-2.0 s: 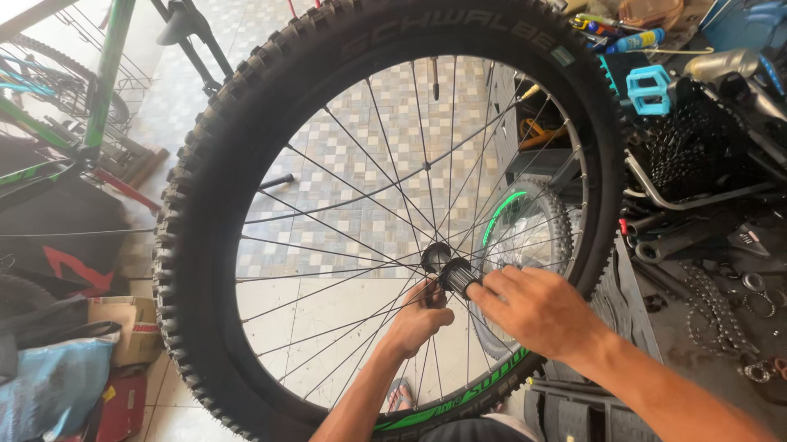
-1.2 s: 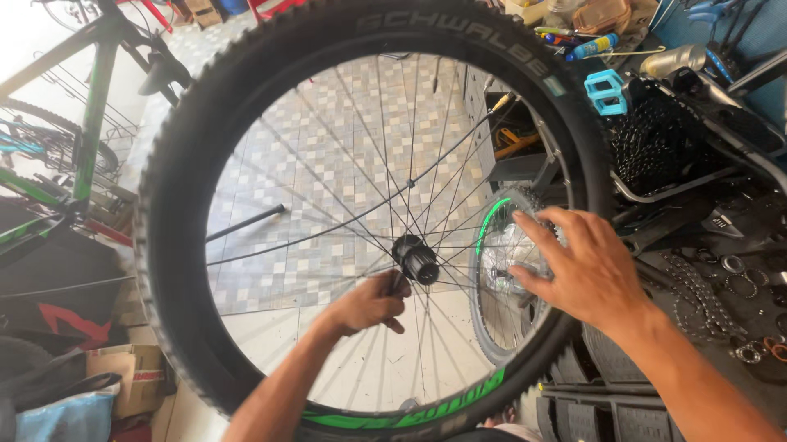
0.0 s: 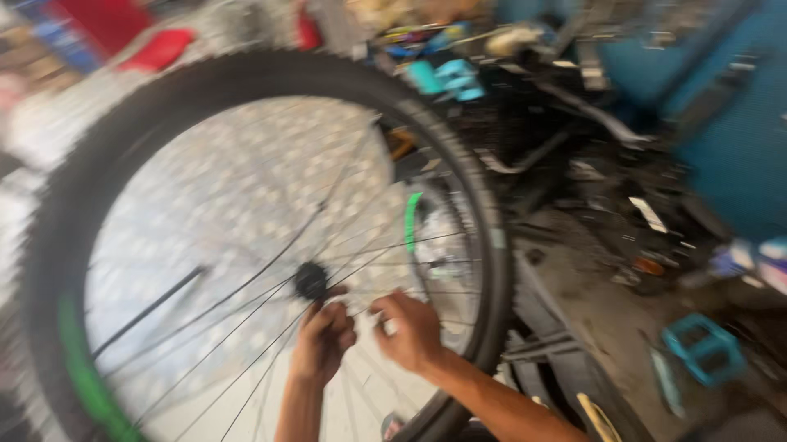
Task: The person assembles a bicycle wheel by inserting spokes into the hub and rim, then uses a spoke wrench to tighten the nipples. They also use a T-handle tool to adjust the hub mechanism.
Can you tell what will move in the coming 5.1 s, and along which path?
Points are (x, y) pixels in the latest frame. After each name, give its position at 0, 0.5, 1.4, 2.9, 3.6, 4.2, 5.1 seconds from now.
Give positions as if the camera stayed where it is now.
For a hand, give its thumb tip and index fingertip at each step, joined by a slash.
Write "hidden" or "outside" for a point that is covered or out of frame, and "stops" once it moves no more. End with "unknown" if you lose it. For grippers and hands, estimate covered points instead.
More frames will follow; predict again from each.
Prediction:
bicycle wheel with black Schwalbe tire and green decals: (311, 280) (326, 274) (350, 272) (343, 277) (378, 255) (372, 253) (366, 260)
small metal ring: hidden hidden (588, 201) (641, 204) hidden hidden hidden
left hand: (333, 307)/(345, 291) (354, 298)/(357, 280) (390, 305)/(381, 288) (377, 306)/(375, 295) (410, 281)/(399, 284) (409, 279)/(398, 271) (402, 290)/(394, 278)
right hand: (374, 320)/(374, 306) (624, 214)/(633, 211) (567, 221)/(578, 212) (617, 197)/(622, 193) (609, 223)/(614, 224) (546, 208)/(549, 200) (411, 289)/(389, 273)

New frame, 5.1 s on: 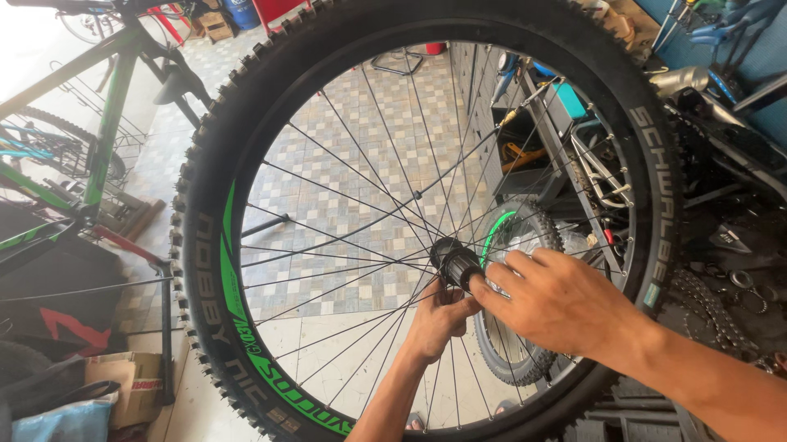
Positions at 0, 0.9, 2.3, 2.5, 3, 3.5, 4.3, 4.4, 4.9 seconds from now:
translucent teal grease syringe: hidden outside (764, 417) (608, 340) (493, 273) (495, 269) (507, 259) stops
left hand: (479, 301)/(472, 286) (459, 280)/(468, 274) (470, 296)/(468, 280) (462, 296)/(468, 278) (455, 303)/(446, 287) (462, 297)/(455, 276) (472, 286)/(468, 265) stops
right hand: (501, 301)/(482, 275) outside outside/(779, 404) (665, 350)/(656, 343) (512, 268)/(524, 270) (502, 257)/(519, 262) (519, 240)/(536, 241) stops

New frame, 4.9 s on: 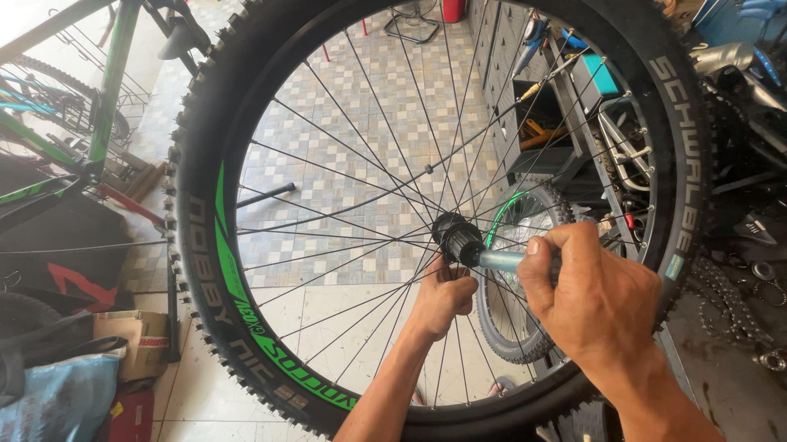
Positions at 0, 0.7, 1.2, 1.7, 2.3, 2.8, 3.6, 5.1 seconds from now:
translucent teal grease syringe: (515, 262) (541, 274) (542, 296) (525, 305) (482, 300) (488, 301) (493, 298) (515, 301)
right hand: (529, 239)/(553, 247) (570, 291)/(572, 264) (573, 335)/(571, 311) (525, 378)/(514, 346) (496, 368)/(484, 337) (506, 368)/(493, 336) (531, 353)/(510, 324) (543, 352)/(527, 319)

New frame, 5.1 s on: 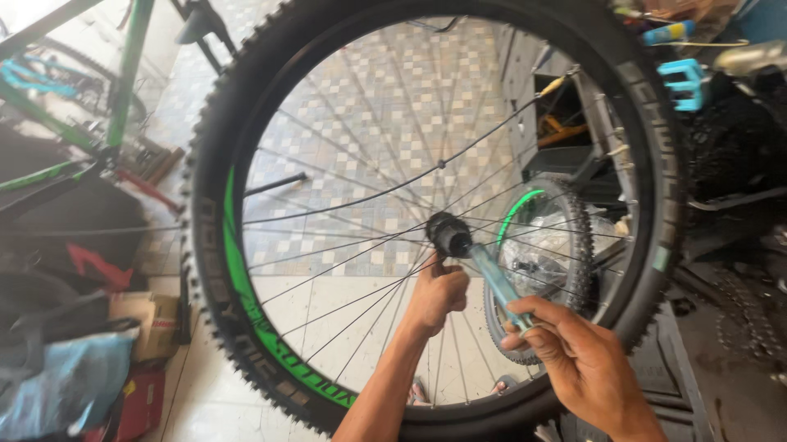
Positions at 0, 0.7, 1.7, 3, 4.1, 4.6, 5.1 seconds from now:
bicycle wheel with black Schwalbe tire and green decals: (445, 231) (470, 230) (499, 240) (464, 229) (466, 246) (474, 240) (475, 245)
translucent teal grease syringe: (500, 286) outside hidden hidden hidden hidden hidden
left hand: (461, 280)/(459, 250) (489, 275)/(496, 252) (522, 287)/(521, 260) (492, 279)/(493, 257) (499, 300)/(486, 273) (503, 295)/(490, 260) (505, 299)/(492, 268)
right hand: (525, 334)/(513, 304) (752, 433)/(762, 415) (776, 346)/outside unknown

